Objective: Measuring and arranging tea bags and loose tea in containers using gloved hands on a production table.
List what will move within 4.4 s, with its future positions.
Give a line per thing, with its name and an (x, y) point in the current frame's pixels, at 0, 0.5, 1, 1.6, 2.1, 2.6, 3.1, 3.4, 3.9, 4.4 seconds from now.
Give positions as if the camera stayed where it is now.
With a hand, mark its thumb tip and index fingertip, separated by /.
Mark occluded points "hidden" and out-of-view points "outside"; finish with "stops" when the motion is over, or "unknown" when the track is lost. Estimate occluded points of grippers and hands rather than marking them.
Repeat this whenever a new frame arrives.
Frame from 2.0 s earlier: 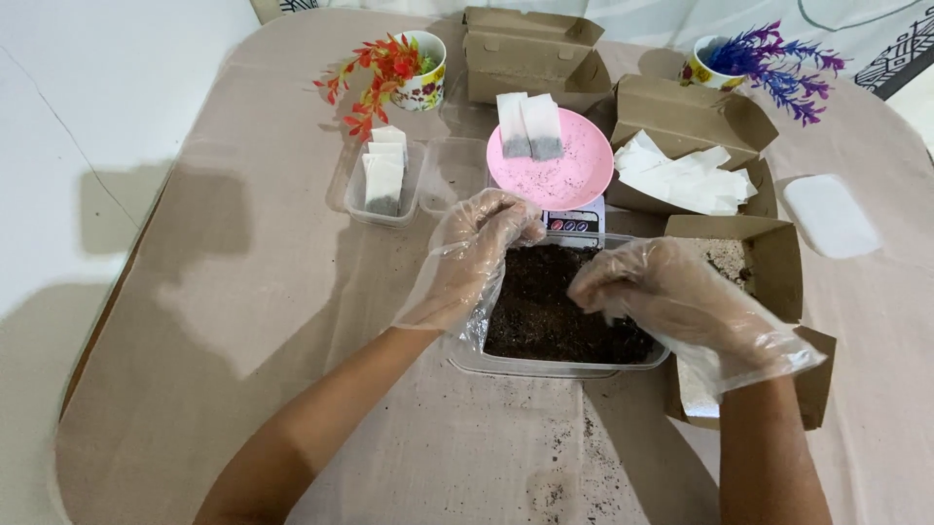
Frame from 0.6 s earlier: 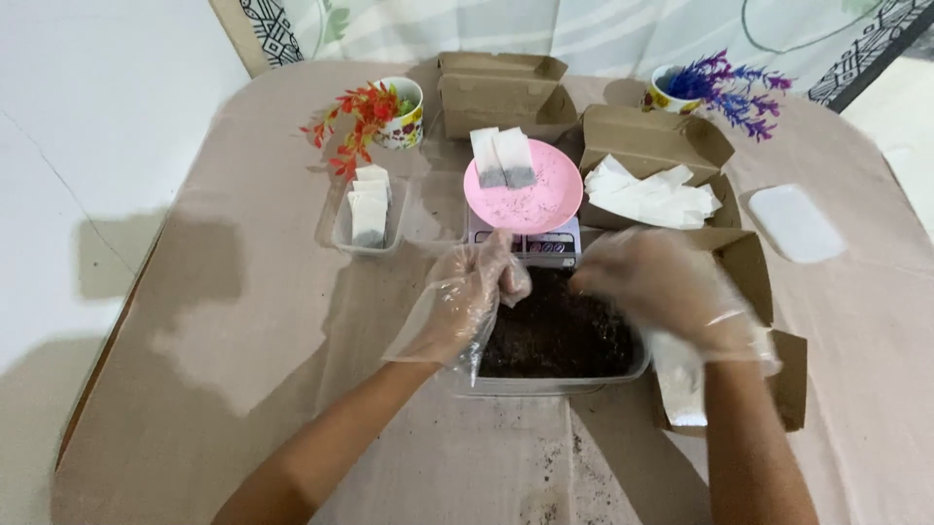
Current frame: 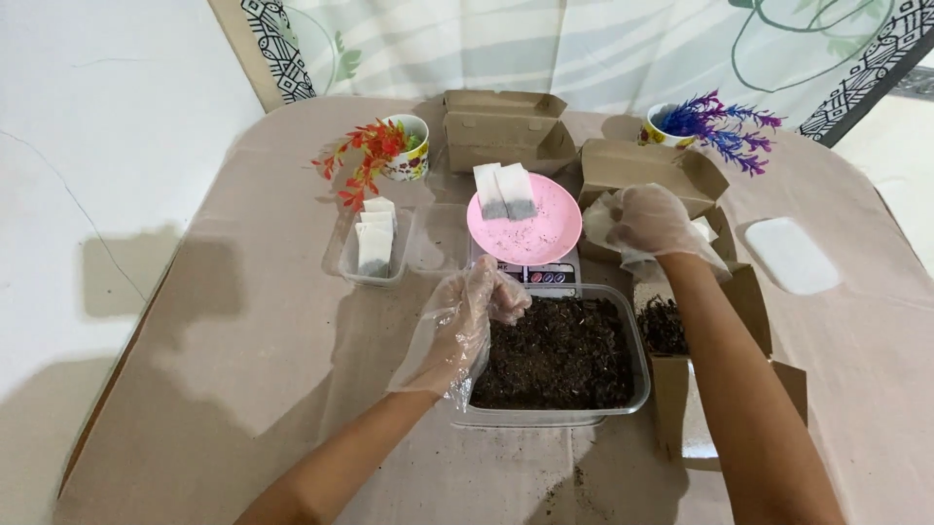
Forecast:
long white paper tea bag: hidden (639, 198) (689, 145) (569, 298) (550, 283) (543, 275) (539, 278) (553, 288) (539, 280) (537, 279)
left hand: (496, 261)/(512, 306) (502, 265)/(515, 308) (523, 283)/(530, 284) (566, 271)/(560, 272) (559, 256)/(551, 256) (546, 250)/(538, 253) (537, 245)/(531, 253) (560, 261)/(550, 271) (545, 254)/(529, 276) (548, 253)/(523, 281)
right hand: (609, 238)/(613, 217) (650, 203)/(651, 189) (722, 142)/(723, 154) (567, 294)/(572, 279) (551, 339)/(556, 311) (538, 346)/(575, 345) (560, 372)/(537, 298) (544, 324)/(544, 301) (568, 357)/(552, 341) (540, 346)/(549, 335)

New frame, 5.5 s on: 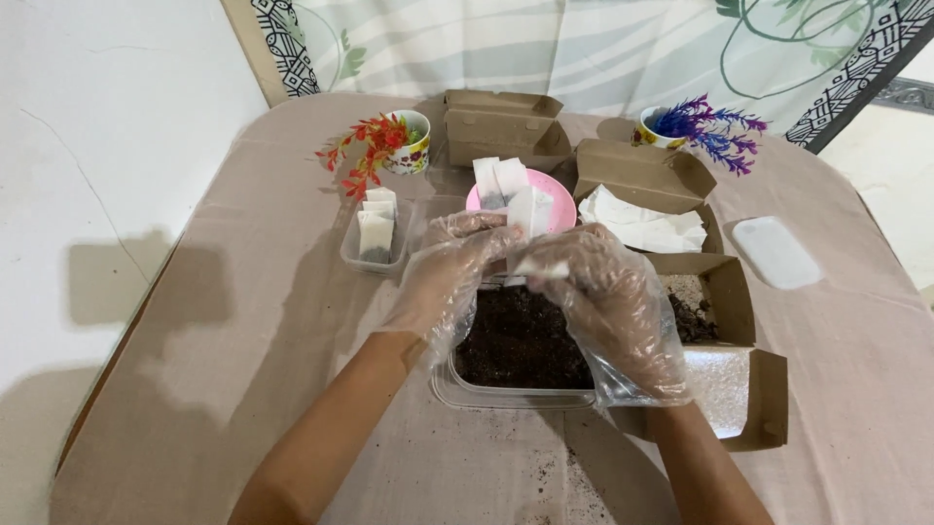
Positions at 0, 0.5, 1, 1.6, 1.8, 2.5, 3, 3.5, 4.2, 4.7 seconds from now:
long white paper tea bag: (530, 233) (551, 241) (544, 250) (546, 291) (545, 293) (539, 267) (556, 260) (555, 255) (552, 246) (548, 238)
left hand: (517, 249)/(518, 232) (551, 229)/(538, 250) (554, 226)/(530, 270) (552, 271)/(545, 276) (551, 279)/(545, 278) (544, 274)/(554, 278) (534, 259)/(525, 263) (562, 253)/(557, 250) (550, 262)/(550, 243) (551, 265)/(546, 239)
right hand: (540, 271)/(531, 263) (552, 246)/(555, 247) (548, 254)/(562, 255) (544, 272)/(554, 246) (546, 274)/(546, 259) (548, 261)/(555, 250) (583, 246)/(580, 245) (554, 256)/(558, 255) (568, 252)/(558, 254) (549, 265)/(552, 249)

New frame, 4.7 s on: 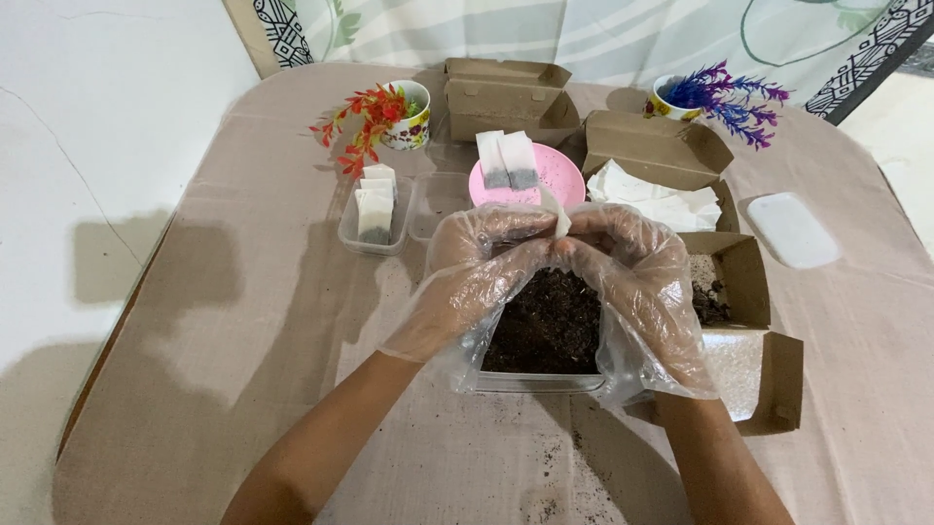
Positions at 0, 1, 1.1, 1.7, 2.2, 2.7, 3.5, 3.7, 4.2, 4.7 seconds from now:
left hand: (560, 246)/(555, 218) (557, 252)/(553, 224) (557, 256)/(548, 225) (559, 237)/(540, 244) (559, 232)/(551, 244) (563, 243)/(553, 238) (569, 244)/(549, 235) (563, 243)/(546, 234) (550, 239)/(543, 234) (562, 235)/(553, 225)

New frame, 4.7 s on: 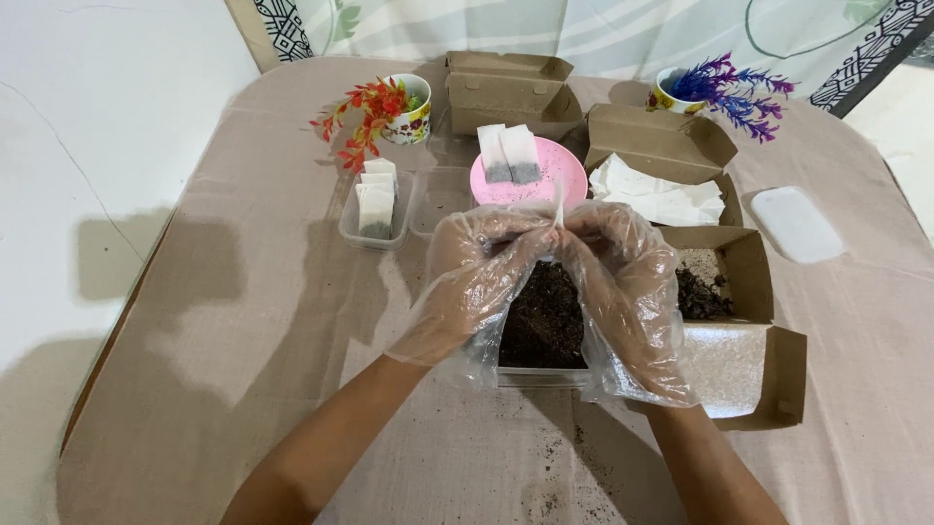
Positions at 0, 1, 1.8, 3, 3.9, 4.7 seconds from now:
long white paper tea bag: (559, 210) (564, 209) (562, 229) (561, 218) (563, 232) (527, 217)
left hand: (563, 229)/(554, 219) (565, 237)/(552, 223) (546, 218)/(528, 216) (520, 226)/(546, 223) (525, 230)/(539, 227) (491, 212)/(489, 210)
right hand: (558, 234)/(563, 229) (547, 232)/(561, 233) (594, 229)/(594, 225) (562, 245)/(567, 217) (551, 247)/(557, 215) (553, 325)/(542, 328)

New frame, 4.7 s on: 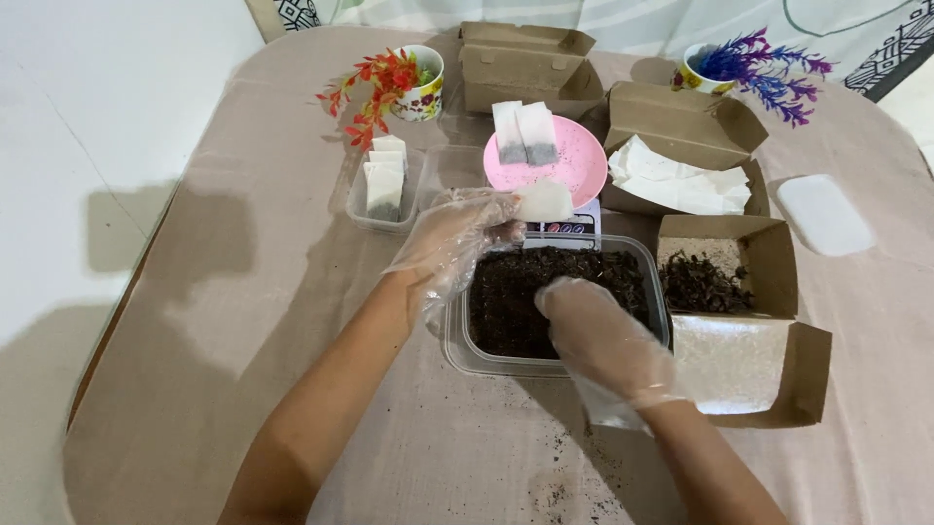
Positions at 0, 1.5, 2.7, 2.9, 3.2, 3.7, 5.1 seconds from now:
long white paper tea bag: (541, 203) (572, 248) (546, 222) (540, 218) (536, 216) (534, 214) (563, 244)
left hand: (503, 197)/(501, 195) (547, 241)/(561, 238) (524, 221)/(524, 225) (525, 221)/(524, 223) (516, 215)/(515, 215) (520, 212)/(515, 213) (544, 232)/(554, 238)
right hand: (564, 316)/(552, 319) (618, 252)/(599, 246) (559, 300)/(552, 295) (528, 311)/(540, 300) (514, 320)/(533, 294) (511, 313)/(514, 305) (627, 253)/(600, 248)

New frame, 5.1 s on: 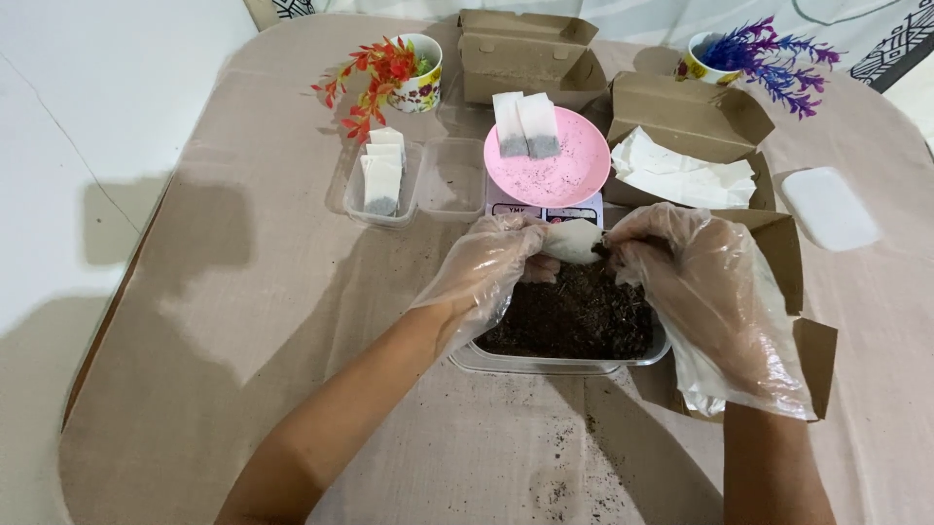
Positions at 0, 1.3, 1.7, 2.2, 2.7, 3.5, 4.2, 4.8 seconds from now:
long white paper tea bag: (569, 241) (604, 219) (591, 219) (588, 210) (562, 222) (577, 219) (572, 212) (582, 213)
left hand: (550, 227)/(560, 234) (569, 247)/(577, 237) (583, 259)/(585, 244) (580, 228)/(584, 230) (553, 222)/(553, 214) (561, 226)/(536, 216) (553, 210)/(557, 209) (585, 224)/(571, 203)
right hand: (637, 251)/(609, 245) (597, 241)/(593, 223) (577, 235)/(593, 252) (579, 247)/(580, 245) (579, 261)/(559, 254) (573, 240)/(578, 239) (579, 224)/(597, 204) (583, 210)/(598, 189)

